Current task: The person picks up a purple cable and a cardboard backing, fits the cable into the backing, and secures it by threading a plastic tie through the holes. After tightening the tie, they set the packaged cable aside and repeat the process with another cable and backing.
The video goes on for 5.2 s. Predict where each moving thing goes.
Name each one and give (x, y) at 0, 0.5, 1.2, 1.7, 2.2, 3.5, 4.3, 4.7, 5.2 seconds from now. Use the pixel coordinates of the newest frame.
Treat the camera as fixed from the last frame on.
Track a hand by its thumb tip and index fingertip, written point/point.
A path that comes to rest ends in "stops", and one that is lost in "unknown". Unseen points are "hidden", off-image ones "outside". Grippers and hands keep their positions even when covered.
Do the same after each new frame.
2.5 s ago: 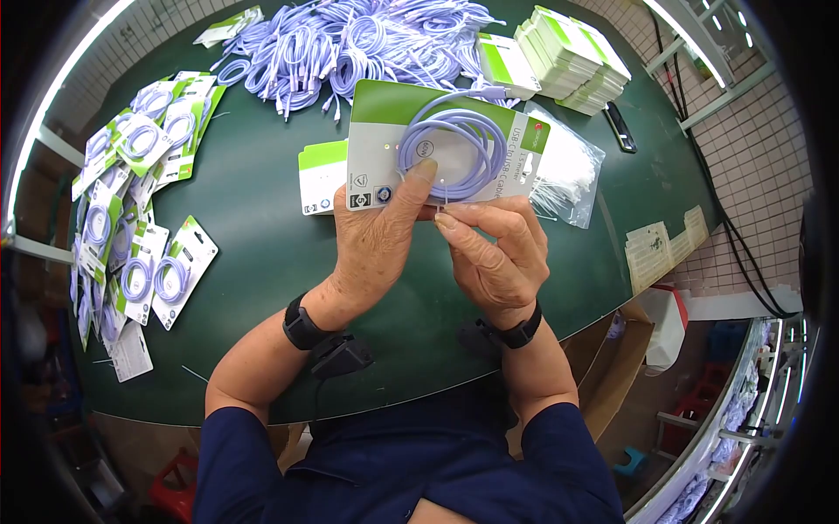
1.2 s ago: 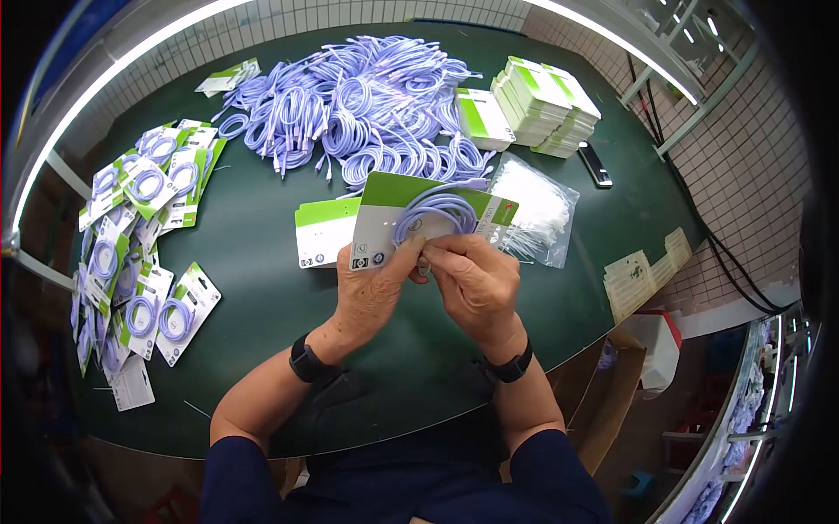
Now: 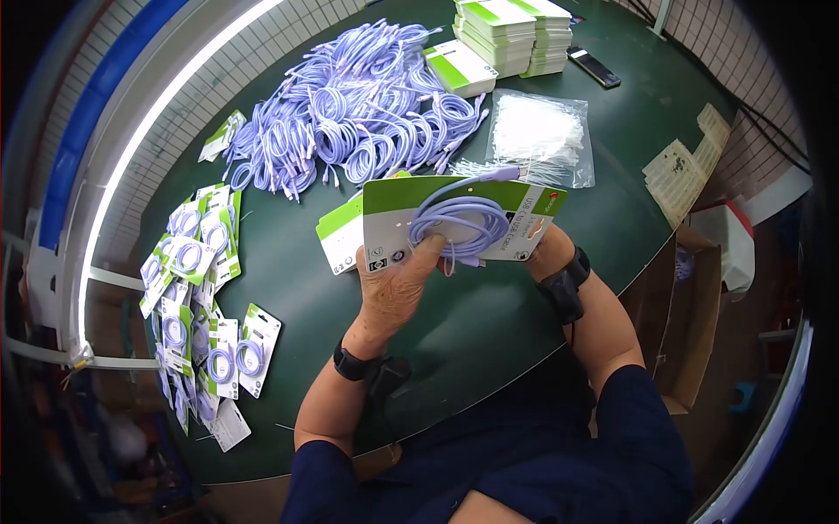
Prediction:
green and white cardboard backing: (459, 223) (463, 224) (449, 232) (386, 261) (385, 286) (397, 294) (389, 280) (387, 273) (386, 269)
coiled purple cable: (459, 225) (463, 228) (443, 233) (375, 268) (377, 292) (398, 297) (390, 279) stops
white plastic zip tie: (451, 259) (458, 259) (436, 185) (411, 190) (387, 309) hidden (376, 269) stops
left hand: (440, 237)/(438, 221) (443, 239)/(439, 221) (432, 244)/(425, 227) (379, 281)/(368, 259) (350, 292)/(313, 259) (384, 292)/(383, 266) (385, 288)/(375, 280) stops
right hand: (493, 186)/(447, 202) (485, 179)/(434, 194) (445, 220)/(441, 190) (432, 237)/(421, 228) (418, 262)/(407, 244) (410, 272)/(393, 276) (405, 274)/(394, 265) stops

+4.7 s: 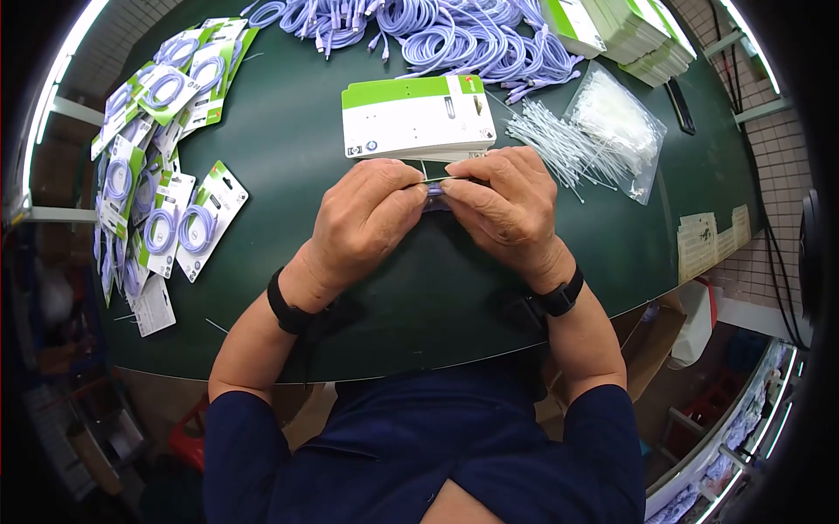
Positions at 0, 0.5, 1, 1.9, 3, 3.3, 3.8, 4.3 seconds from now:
green and white cardboard backing: (434, 185) (434, 180) (450, 175) (477, 211) (494, 245) (484, 237) stops
coiled purple cable: (435, 196) (435, 194) (449, 195) (462, 222) (477, 250) (473, 245) stops
white plastic zip tie: (425, 172) (423, 169) (431, 168) (460, 190) (474, 216) (472, 212) stops
white plastic zip tie: hidden hidden hidden (541, 158) (518, 179) (522, 162) (496, 195) (486, 188)
left hand: (421, 197)/(421, 190) (413, 195)/(419, 185) (415, 195)/(423, 185) (437, 218)/(444, 213) (445, 253)/(458, 240) (448, 242)/(453, 239) (444, 249)/(455, 238) (442, 243)/(453, 233)
right hand: (455, 194)/(454, 186) (454, 190)/(452, 182) (480, 172)/(483, 155) (548, 151)/(554, 149) (510, 146)/(501, 136) (517, 145)/(500, 138) (492, 157)/(485, 167) (492, 154)/(486, 157)

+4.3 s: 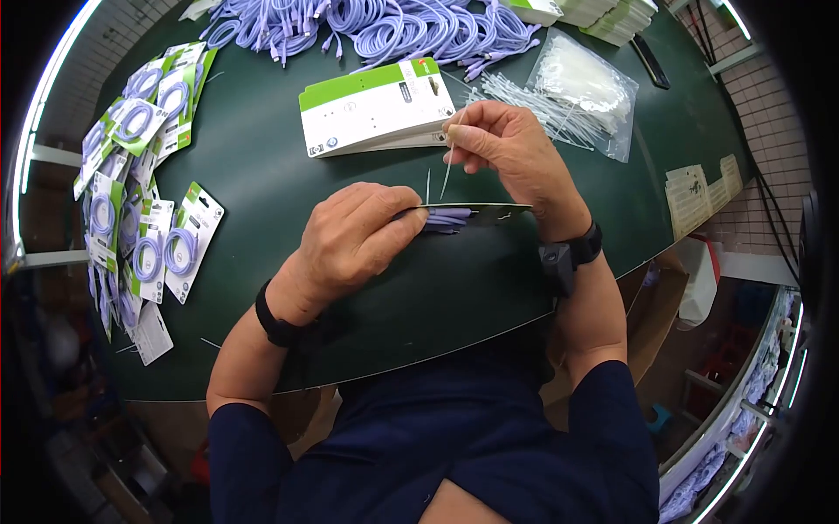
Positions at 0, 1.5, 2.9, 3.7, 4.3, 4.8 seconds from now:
green and white cardboard backing: (450, 211) (453, 212) (409, 218) (415, 228) stops
coiled purple cable: (439, 220) (441, 219) (404, 217) (411, 222) stops
white plastic zip tie: (427, 187) hidden (412, 242) (419, 251) stops
white plastic zip tie: (448, 165) (439, 230) (392, 170) (402, 163) stops
left hand: (409, 226)/(416, 213) (412, 220)/(416, 213) (389, 198)/(388, 184) (389, 201)/(390, 188) (393, 205)/(397, 190) (396, 207)/(399, 189)
right hand: (448, 129)/(444, 134) (430, 178)/(429, 188) (411, 194)/(383, 136) (404, 169)/(402, 156) (401, 148)/(405, 144) (399, 143)/(407, 138)

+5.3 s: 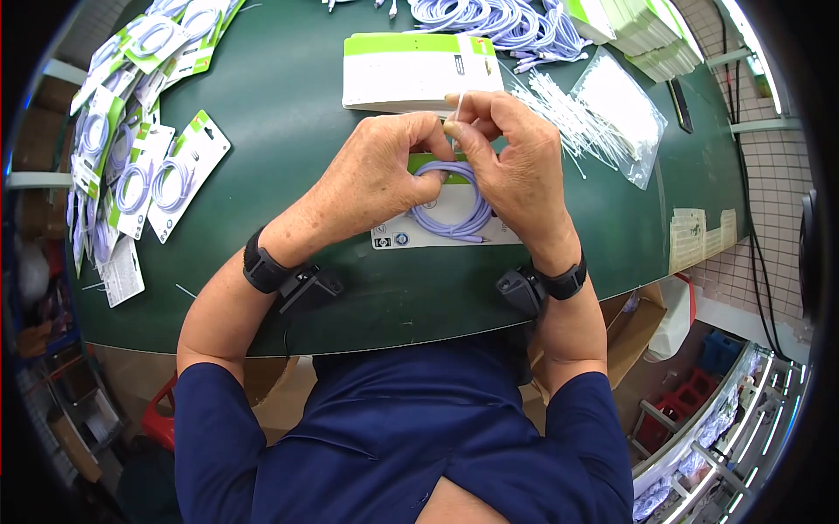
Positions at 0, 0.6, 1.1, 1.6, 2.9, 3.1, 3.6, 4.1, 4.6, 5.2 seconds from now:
green and white cardboard backing: (450, 202) (443, 194) (435, 183) (429, 183) (434, 177) (446, 174) (463, 190) (465, 208) (460, 211) (448, 66)
coiled purple cable: (450, 199) (442, 188) (432, 179) (427, 180) (429, 173) (435, 176) (448, 190) (446, 207) (446, 210) (424, 89)
white plastic zip tie: (451, 232) (446, 223) (439, 214) (435, 217) (434, 211) (436, 218) (448, 235) hidden hidden (463, 110)
white plastic zip tie: (458, 115) (454, 185) (456, 155) (454, 151) (433, 142) (434, 142) (443, 158) (459, 158) (455, 157) (391, 67)
left hand: (434, 177)/(439, 158) (434, 161)/(438, 143) (413, 150)/(429, 135) (406, 149)/(423, 133) (403, 149)/(416, 136) (406, 148)/(424, 127) (411, 163)/(435, 143) (414, 184)/(450, 160) (434, 214)/(456, 190) (402, 90)/(395, 53)
right hand: (457, 120)/(460, 107) (453, 178)/(434, 164) (456, 177)/(448, 163) (449, 169)/(468, 177) (453, 165)/(455, 166) (577, 94)/(585, 86) (536, 168)/(449, 129) (470, 150)/(472, 134) (478, 145)/(469, 140) (538, 86)/(524, 75)

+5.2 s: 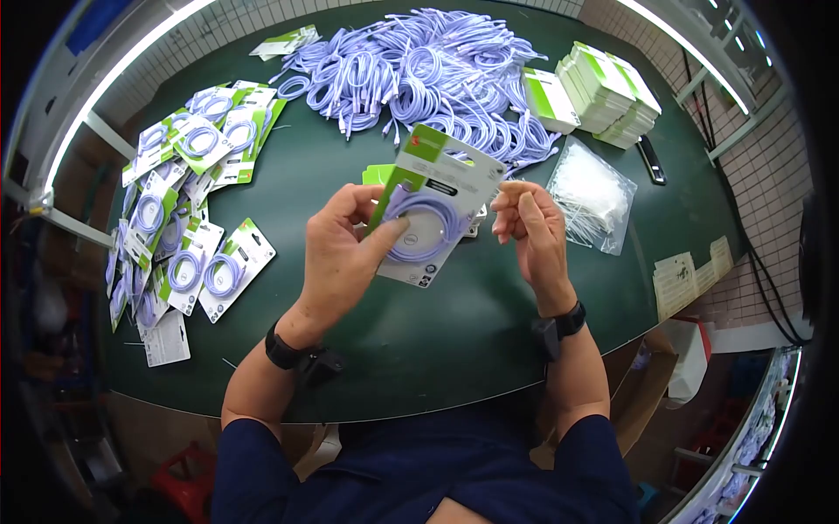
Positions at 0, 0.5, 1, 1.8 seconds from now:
green and white cardboard backing: (434, 207) (445, 221) (441, 221) (450, 226)
coiled purple cable: (419, 225) (439, 238) (437, 239) (450, 246)
left hand: (406, 227)/(400, 201) (415, 229)/(416, 212) (441, 227)/(450, 190) (453, 227)/(455, 206)
right hand: (502, 205)/(492, 196) (457, 245)/(446, 222) (459, 241)/(449, 213) (470, 237)/(461, 209)

